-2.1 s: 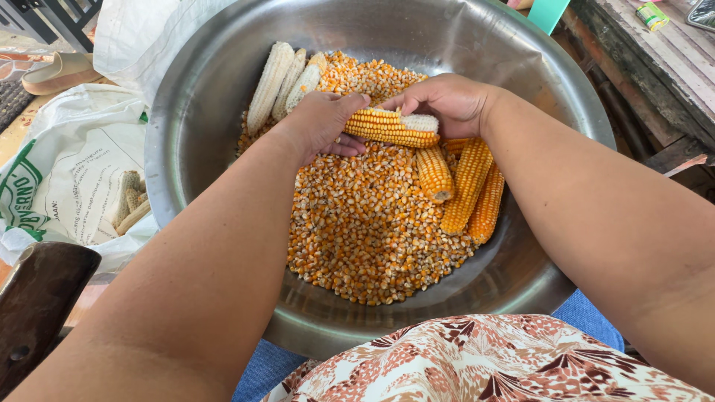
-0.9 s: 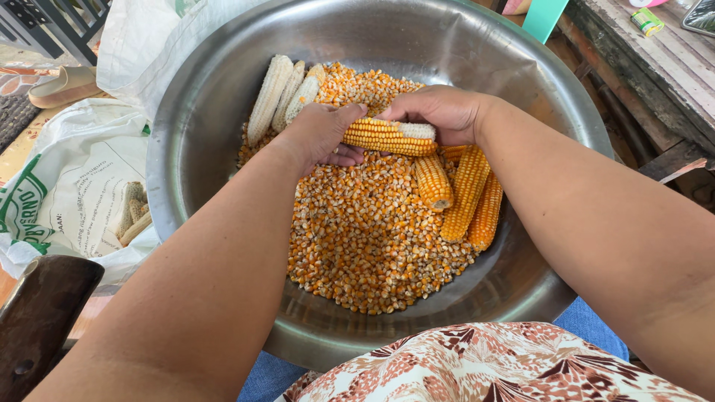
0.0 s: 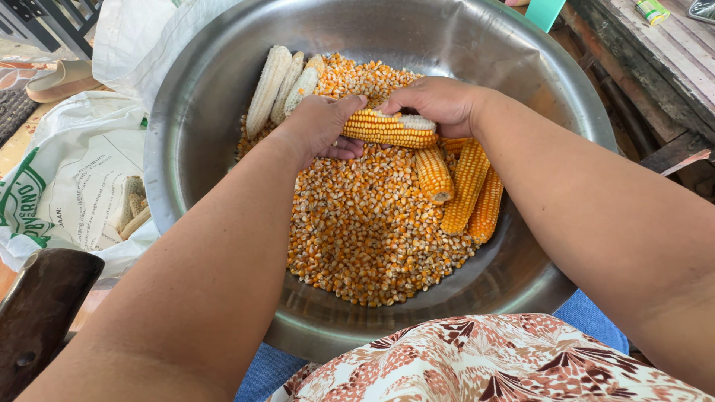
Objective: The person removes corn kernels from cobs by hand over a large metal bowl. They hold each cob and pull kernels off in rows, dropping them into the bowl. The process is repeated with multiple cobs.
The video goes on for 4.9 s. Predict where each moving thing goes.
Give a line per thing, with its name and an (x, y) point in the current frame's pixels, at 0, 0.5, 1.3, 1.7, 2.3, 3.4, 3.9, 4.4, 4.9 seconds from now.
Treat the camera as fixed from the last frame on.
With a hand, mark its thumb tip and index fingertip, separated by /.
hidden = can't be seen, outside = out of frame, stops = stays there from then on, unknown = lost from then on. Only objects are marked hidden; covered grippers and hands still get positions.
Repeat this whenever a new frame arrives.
right hand: (382, 107)/(377, 116) (375, 106)/(371, 121) (366, 106)/(377, 124) (367, 109)/(386, 122) (358, 107)/(390, 119) (370, 107)/(383, 118) (372, 105)/(386, 117) (373, 104)/(384, 118) (406, 114)/(380, 118)

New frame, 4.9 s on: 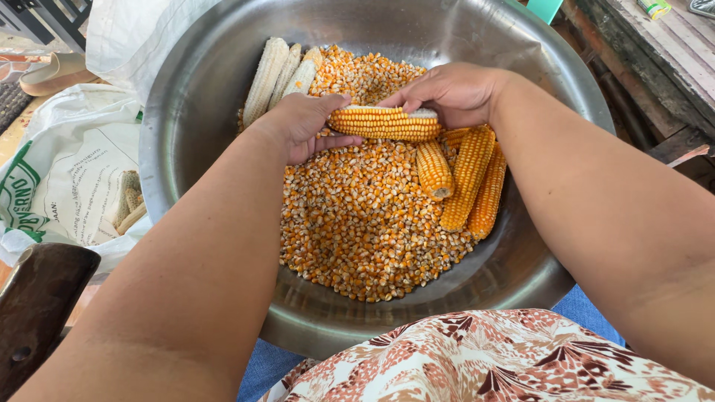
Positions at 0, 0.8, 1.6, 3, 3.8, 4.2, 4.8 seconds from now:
right hand: (404, 108)/(378, 112) (396, 105)/(377, 113) (386, 105)/(377, 113) (373, 110)/(372, 119) (367, 109)/(381, 122) (361, 109)/(378, 120) (350, 108)/(381, 120)

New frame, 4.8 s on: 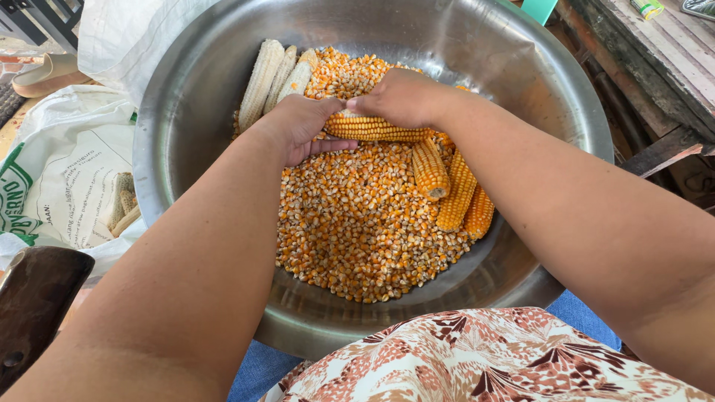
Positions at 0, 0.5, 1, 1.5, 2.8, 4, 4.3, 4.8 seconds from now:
partly shelled yellow corn cob: (379, 127) (377, 128) (380, 123) (387, 120) (393, 121) stops
right hand: (347, 109)/(378, 121) (340, 110)/(387, 123) (354, 101)/(375, 111) (358, 94)/(383, 109) (421, 100)/(414, 105) (417, 112)/(412, 114) (414, 109)/(413, 114) (408, 108)/(412, 115)

